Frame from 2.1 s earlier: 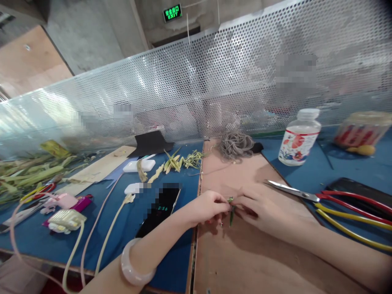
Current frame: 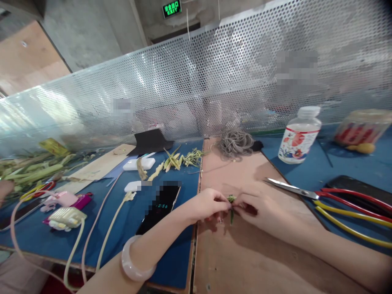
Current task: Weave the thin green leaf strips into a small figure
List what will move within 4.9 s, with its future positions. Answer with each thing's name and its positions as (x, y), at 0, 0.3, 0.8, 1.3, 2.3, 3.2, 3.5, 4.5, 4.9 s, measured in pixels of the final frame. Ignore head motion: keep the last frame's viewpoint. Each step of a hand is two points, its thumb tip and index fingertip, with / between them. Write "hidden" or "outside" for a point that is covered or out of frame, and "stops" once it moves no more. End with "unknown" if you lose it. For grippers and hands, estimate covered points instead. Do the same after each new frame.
left hand: (233, 208)/(230, 214) (233, 206)/(230, 213) (234, 210)/(233, 212) (234, 205)/(231, 209) stops
right hand: (238, 206)/(239, 212) (239, 205)/(238, 211) (240, 204)/(239, 210) (237, 202)/(237, 208) (239, 201)/(240, 208) (240, 201)/(236, 205) (241, 202)/(240, 205) (240, 204)/(239, 209) (240, 203)/(239, 209)

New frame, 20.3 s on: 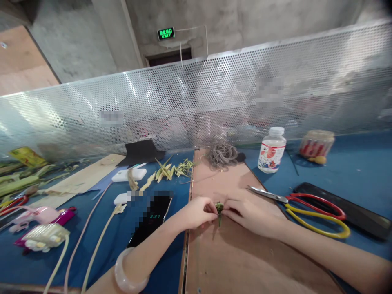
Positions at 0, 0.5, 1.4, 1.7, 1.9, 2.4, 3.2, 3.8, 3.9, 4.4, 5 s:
left hand: (219, 217)/(217, 216) (219, 217)/(218, 216) (217, 223)/(219, 221) (220, 219)/(220, 215) (222, 217)/(223, 211) (220, 211)/(220, 204) (219, 199)/(218, 208) (223, 210)/(222, 206) (223, 210)/(221, 205) (221, 208)/(220, 208) (224, 208)/(223, 211)

